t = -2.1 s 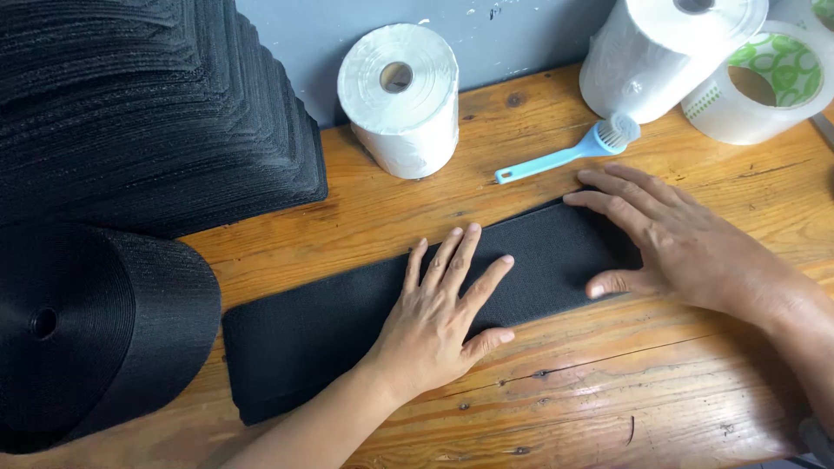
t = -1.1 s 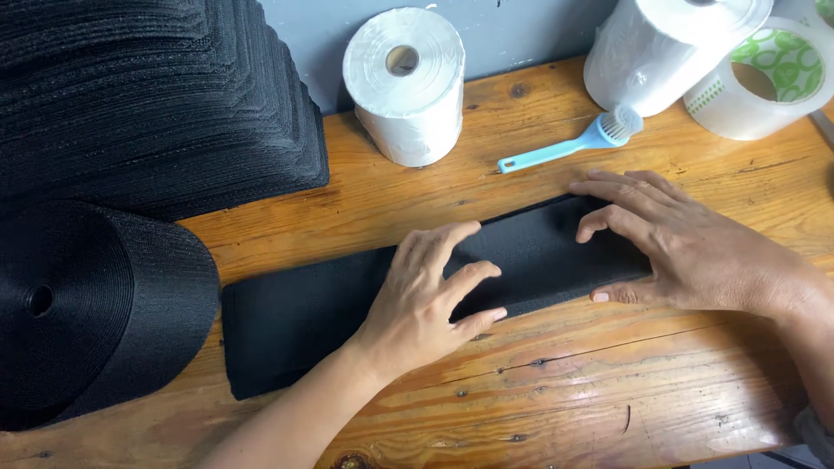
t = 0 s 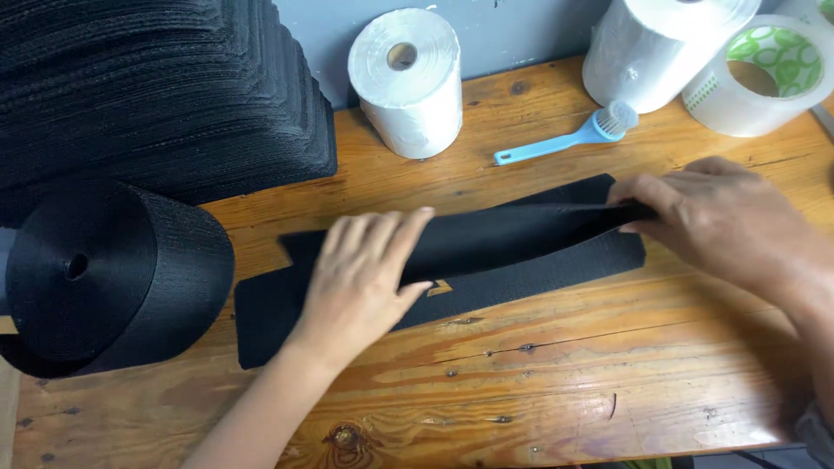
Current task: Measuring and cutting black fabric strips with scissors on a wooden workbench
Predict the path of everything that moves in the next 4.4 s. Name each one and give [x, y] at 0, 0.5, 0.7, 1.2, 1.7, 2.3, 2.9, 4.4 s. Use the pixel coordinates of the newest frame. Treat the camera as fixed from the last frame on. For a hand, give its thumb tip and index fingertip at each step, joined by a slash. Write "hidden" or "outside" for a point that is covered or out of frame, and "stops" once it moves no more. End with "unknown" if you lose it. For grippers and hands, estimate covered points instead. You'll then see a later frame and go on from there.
plain black fabric strip: [489, 241] [499, 237] [503, 237] [510, 236] [512, 232] [510, 235] [513, 249] [511, 241]
left hand: [429, 287]/[425, 210] [381, 271]/[373, 233] [386, 266]/[382, 232] [378, 268]/[372, 241] [384, 264]/[373, 250] [361, 295]/[367, 207] [395, 347]/[383, 213] [367, 266]/[372, 236]
right hand: [629, 228]/[626, 197] [632, 245]/[615, 190] [628, 240]/[629, 201] [632, 224]/[644, 206] [629, 225]/[637, 206] [632, 277]/[619, 171] [671, 301]/[643, 140] [628, 243]/[615, 215]

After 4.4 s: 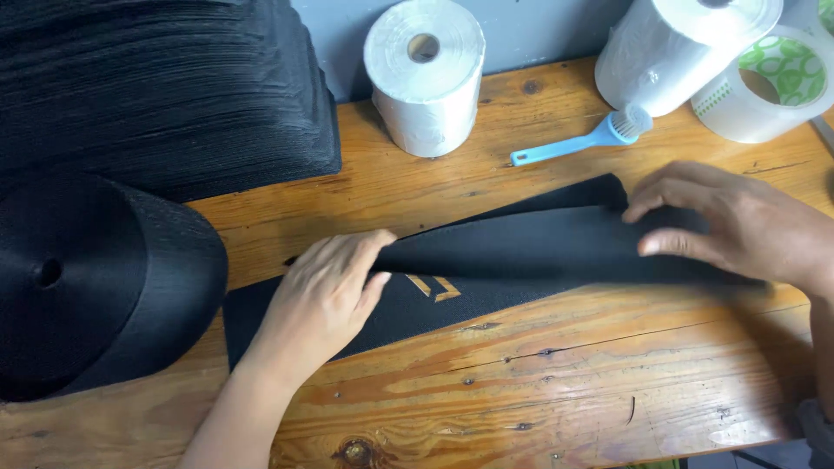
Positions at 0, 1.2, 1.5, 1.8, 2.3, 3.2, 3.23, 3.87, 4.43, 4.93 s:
plain black fabric strip: [534, 248] [579, 307] [583, 294] [587, 312] [582, 321] [591, 321] [592, 322] [607, 375] [599, 270] outside
small white plastic film roll: [425, 76] [425, 76] [425, 76] [425, 76] [425, 76] [422, 82] [422, 81] [353, 220] [353, 220] [364, 218]
large white plastic film roll: [680, 47] [680, 47] [679, 38] [685, 84] [776, 153] [787, 142] stops
left hand: [384, 274]/[390, 243] [442, 334]/[443, 285] [435, 325]/[433, 274] [427, 333]/[430, 281] [425, 332]/[429, 280] [439, 335]/[444, 281] [439, 336]/[445, 282] [459, 348]/[459, 297] [441, 363]/[417, 316] [383, 269]/[316, 187]
right hand: [648, 251]/[633, 221] [692, 88]/outside [662, 77]/outside [679, 131]/[700, 53] [752, 188]/[798, 117] [452, 110]/[426, 55] [453, 113]/[428, 56] [519, 395]/[462, 251] [667, 314]/[638, 294] [607, 14]/[585, 5]

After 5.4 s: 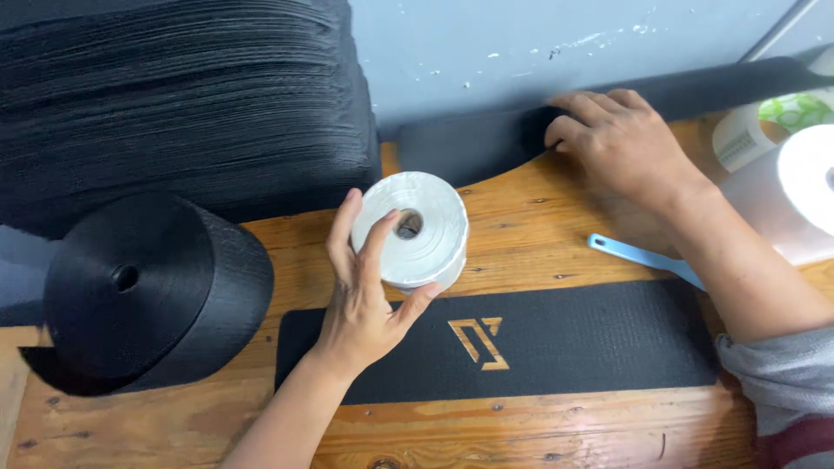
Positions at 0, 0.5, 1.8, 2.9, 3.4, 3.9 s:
plain black fabric strip: [593, 115] [592, 136] [577, 133] [586, 131] [586, 134] [599, 132]
small white plastic film roll: [410, 234] [413, 231] [415, 244] [445, 95] [435, 118] [443, 122]
left hand: [437, 289]/[392, 219] [437, 287]/[398, 220] [451, 297]/[393, 231] [486, 143]/[419, 87] [476, 152]/[402, 95] [545, 347]/[538, 263]
right hand: [566, 145]/[558, 143] [545, 182]/[522, 144] [528, 217]/[528, 166] [533, 217]/[533, 162] [533, 217]/[534, 162] [830, 132]/outside

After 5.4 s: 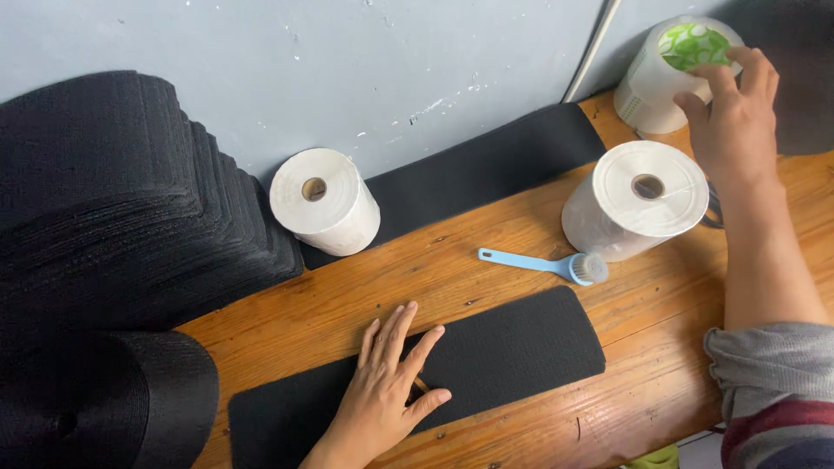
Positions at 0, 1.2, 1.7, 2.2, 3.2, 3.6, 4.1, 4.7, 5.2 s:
large white plastic film roll: [635, 199] [602, 94] [582, 107] [582, 118] stops
light blue brush: [547, 266] [547, 266] [547, 266] [547, 266] [598, 214] [596, 207] [571, 226] [542, 268] [594, 230]
clear tape roll with green core: [687, 59] [670, 98] stops
left hand: [450, 392]/[442, 328] [447, 393]/[438, 329] [446, 393]/[438, 330] [442, 419]/[433, 337] [437, 400]/[430, 336] [440, 397]/[437, 342] [440, 395]/[439, 339] [437, 390]/[443, 339] [430, 393]/[445, 347]
right hand: [680, 102]/[697, 71] [590, 119]/[638, 59] [573, 122]/[598, 72] [621, 165]/[613, 168] [585, 220]/[584, 203] [578, 211]/[585, 198] [592, 202]/[592, 202] [561, 249]/[561, 243] [600, 191]/[592, 176]

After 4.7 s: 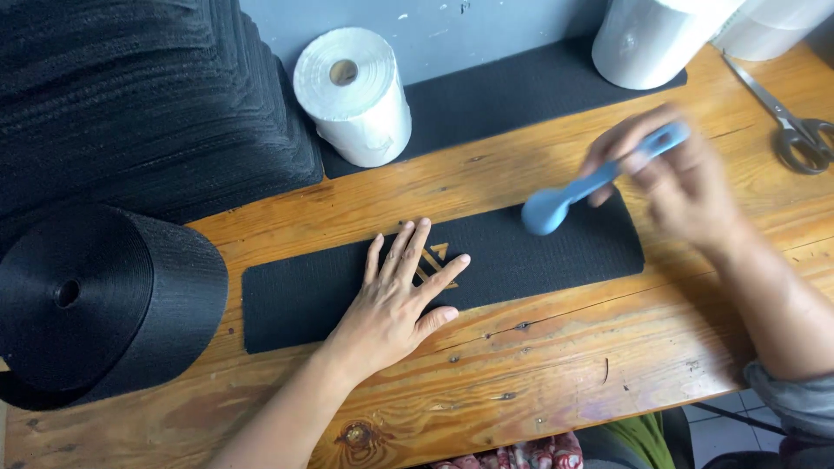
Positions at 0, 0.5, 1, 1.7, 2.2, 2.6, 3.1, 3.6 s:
black fabric strip with cut-out logo: [443, 270] [443, 270] [443, 270] [443, 270] [443, 270] [483, 242] [521, 232] [592, 157]
light blue brush: [599, 179] [662, 146] [690, 122] [679, 126] [825, 133] stops
large roll of black fabric tape: [107, 302] [107, 302] [107, 302] [107, 302] [107, 302] [120, 292] [127, 290] [155, 288]
left hand: [454, 313]/[468, 259] [447, 314]/[469, 267] [443, 320]/[471, 275] [454, 317]/[469, 273] [196, 327]/[91, 305] [177, 344]/[104, 315] [317, 338]/[365, 293] [447, 231]/[414, 228]
right hand: [628, 157]/[627, 153] [683, 99]/[672, 85] [666, 138]/[667, 98] [666, 140]/[661, 114] [602, 180]/[600, 123] [544, 252]/[523, 186] [566, 230]/[562, 189] [620, 155]/[627, 145]

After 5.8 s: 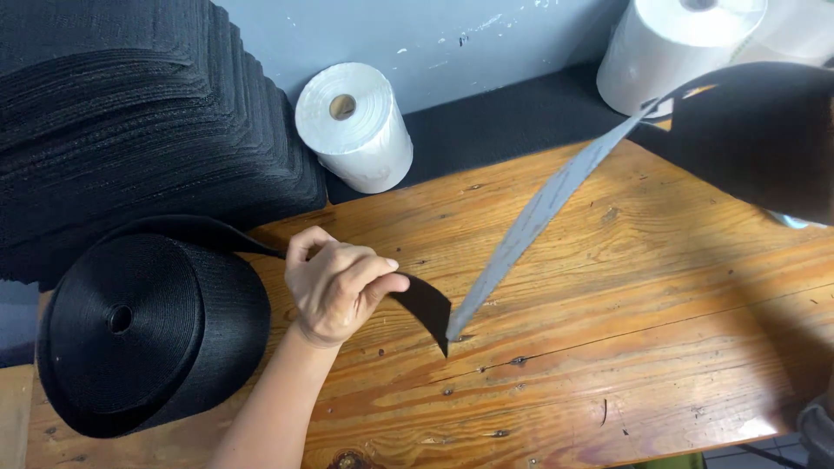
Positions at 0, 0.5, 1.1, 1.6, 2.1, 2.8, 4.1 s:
black fabric strip with cut-out logo: hidden hidden [557, 224] [518, 260] [502, 250] [503, 245] [482, 195]
large roll of black fabric tape: [151, 328] [152, 326] [157, 307] [165, 310] [160, 304] [140, 319] [135, 304]
left hand: [406, 278]/[395, 262] [394, 322]/[401, 297] [468, 295]/[469, 287] [483, 246]/[479, 249] [502, 259]/[490, 247] [273, 224]/[271, 206] [337, 270]/[344, 265]

